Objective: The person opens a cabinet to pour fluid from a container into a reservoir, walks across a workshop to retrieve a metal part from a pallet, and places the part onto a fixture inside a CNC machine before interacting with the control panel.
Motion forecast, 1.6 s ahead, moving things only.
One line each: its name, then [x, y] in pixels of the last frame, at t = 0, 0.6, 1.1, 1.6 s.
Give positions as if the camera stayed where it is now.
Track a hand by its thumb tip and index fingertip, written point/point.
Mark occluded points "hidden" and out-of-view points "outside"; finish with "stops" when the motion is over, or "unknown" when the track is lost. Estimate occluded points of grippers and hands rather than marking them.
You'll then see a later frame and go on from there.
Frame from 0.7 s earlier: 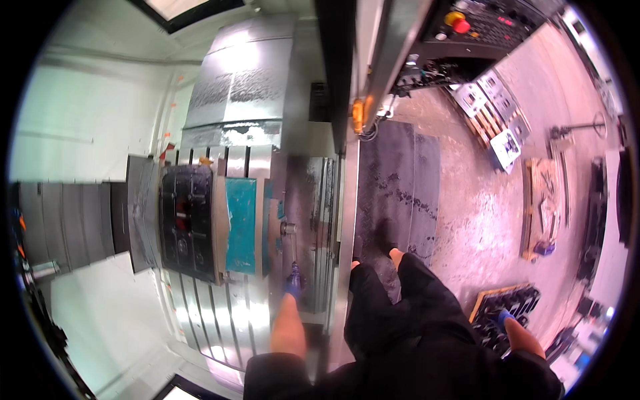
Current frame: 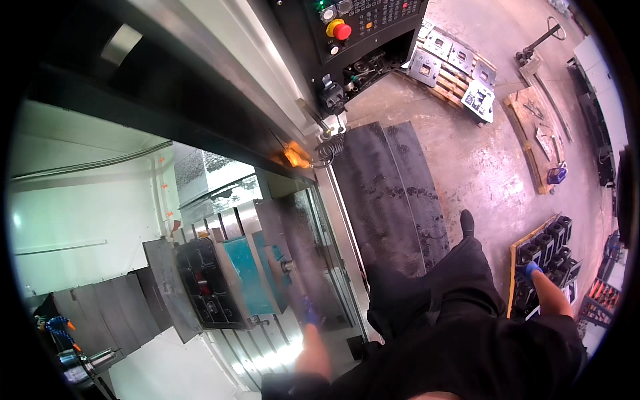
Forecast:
metal ratchet wrench: [305, 298] hidden hidden [343, 270]
left hand: [306, 307]/[315, 301] [299, 299]/[316, 309] [320, 304]/[318, 307] [341, 293]/[335, 300]
right hand: [515, 271]/[514, 271] [509, 259]/[509, 259] [527, 230]/[526, 228] [465, 172]/[461, 165]

